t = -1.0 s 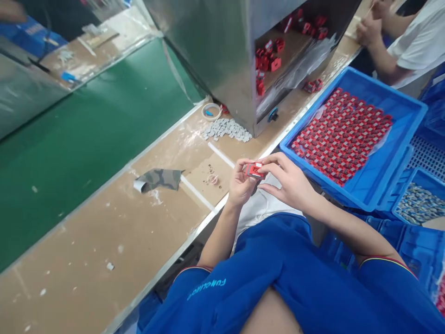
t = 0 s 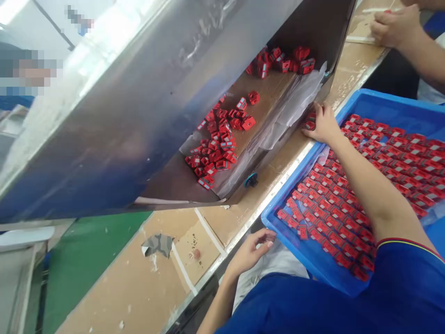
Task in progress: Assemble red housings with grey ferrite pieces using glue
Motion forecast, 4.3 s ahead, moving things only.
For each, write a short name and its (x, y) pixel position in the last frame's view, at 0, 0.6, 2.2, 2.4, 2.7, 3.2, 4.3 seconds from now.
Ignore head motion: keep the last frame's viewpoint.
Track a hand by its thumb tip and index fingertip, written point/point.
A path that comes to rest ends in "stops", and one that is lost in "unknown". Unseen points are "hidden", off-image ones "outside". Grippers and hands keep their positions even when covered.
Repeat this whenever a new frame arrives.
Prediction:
red housing with grey ferrite piece: (311, 122) hidden (322, 104) stops
bunch of loose red housings: (218, 141) (218, 141) hidden hidden hidden (208, 166) (194, 153)
left hand: (274, 242)/(277, 238) (264, 255)/(268, 246) (250, 253)/(261, 242) (245, 250)/(255, 241) (248, 251)/(257, 242) (244, 216)/(249, 207) (215, 149)/(211, 148)
right hand: (298, 128)/(311, 104) (296, 106)/(311, 76) unknown

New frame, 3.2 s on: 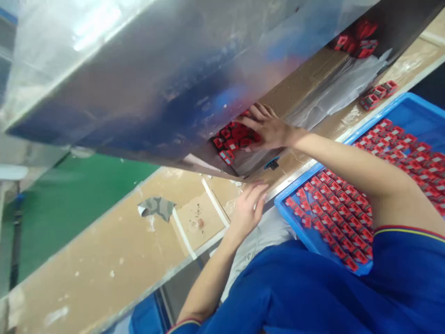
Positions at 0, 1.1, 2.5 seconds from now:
bunch of loose red housings: (238, 137) (230, 109) (236, 118)
left hand: (266, 196)/(271, 188) (244, 121)/(235, 119) (314, 185)/(325, 167)
right hand: (243, 145)/(230, 113) (248, 137)/(239, 118) (225, 106)/(221, 97)

